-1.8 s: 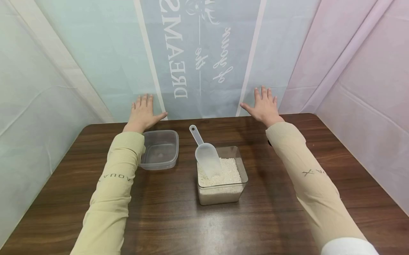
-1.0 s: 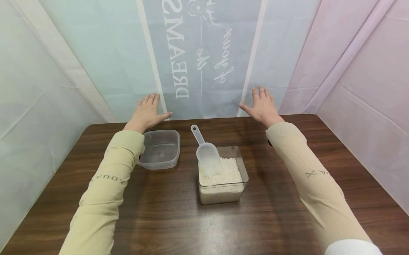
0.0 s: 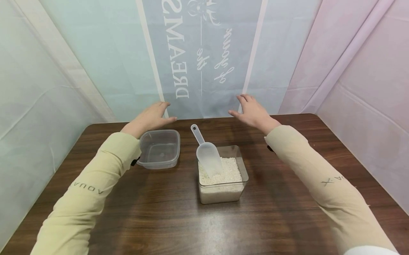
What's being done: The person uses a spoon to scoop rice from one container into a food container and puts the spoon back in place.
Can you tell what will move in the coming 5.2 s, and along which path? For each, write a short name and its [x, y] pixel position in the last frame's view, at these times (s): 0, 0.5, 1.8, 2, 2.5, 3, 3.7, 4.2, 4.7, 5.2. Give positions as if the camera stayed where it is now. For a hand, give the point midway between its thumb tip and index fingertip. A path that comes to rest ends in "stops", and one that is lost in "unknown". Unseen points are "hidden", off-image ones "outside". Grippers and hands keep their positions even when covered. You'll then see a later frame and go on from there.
left hand: [174, 110] [181, 113] [189, 116] [190, 117] [195, 123] [202, 126] [206, 133] [206, 140] [204, 147] [203, 152]
right hand: [237, 103] [236, 106] [234, 112] [234, 112] [233, 119] [233, 126] [234, 136] unknown

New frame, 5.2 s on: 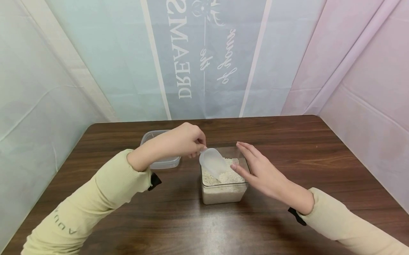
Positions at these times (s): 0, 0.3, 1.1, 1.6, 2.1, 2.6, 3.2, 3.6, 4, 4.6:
translucent plastic scoop: [212, 159] [211, 159] [209, 154] [204, 150] [203, 149] [207, 152] [210, 152] [211, 151] [212, 153] [213, 159]
left hand: [206, 152] [206, 151] [203, 144] [197, 139] [194, 140] [199, 143] [205, 142] [205, 145] [203, 142] [205, 152]
right hand: [238, 155] [238, 156] [237, 165] [237, 166] unknown

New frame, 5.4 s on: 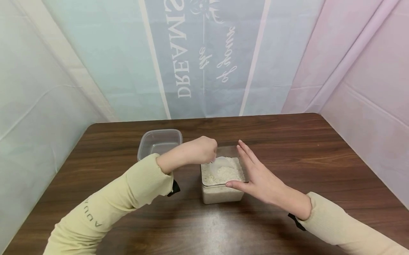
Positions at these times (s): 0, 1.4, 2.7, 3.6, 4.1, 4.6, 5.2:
translucent plastic scoop: [219, 164] [220, 163] [214, 157] [202, 149] [194, 143] [184, 137] [173, 135]
left hand: [218, 160] [212, 157] [203, 153] [187, 148] [180, 143] [171, 137] [160, 137]

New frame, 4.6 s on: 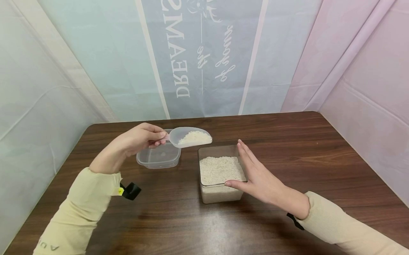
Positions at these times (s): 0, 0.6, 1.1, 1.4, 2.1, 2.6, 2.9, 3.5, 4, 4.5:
translucent plastic scoop: [183, 137] [171, 135] [163, 137] [159, 139] [153, 143] [151, 145] [152, 145] [154, 146] [152, 145] [150, 145]
left hand: [169, 137] [158, 137] [151, 140] [146, 142] [139, 146] stops

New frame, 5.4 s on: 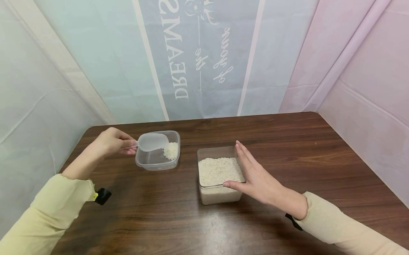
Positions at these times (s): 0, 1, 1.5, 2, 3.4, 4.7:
translucent plastic scoop: [148, 142] [154, 140] [160, 138] [166, 138] [187, 147] [202, 154]
left hand: [136, 144] [144, 143] [149, 141] [155, 141] [174, 147] [193, 152]

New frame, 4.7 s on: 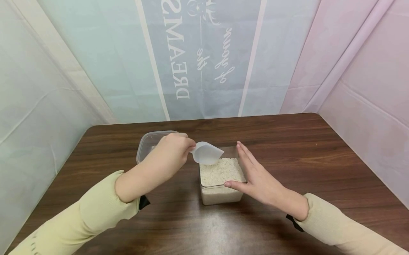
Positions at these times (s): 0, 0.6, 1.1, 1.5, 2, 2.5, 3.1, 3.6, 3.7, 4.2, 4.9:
translucent plastic scoop: [204, 152] [209, 156] [211, 158] [211, 160] [212, 164] [216, 167] stops
left hand: [195, 150] [196, 156] [200, 157] [201, 158] [207, 159] [211, 162] [212, 164] [214, 166] [214, 166] [214, 164] [210, 162]

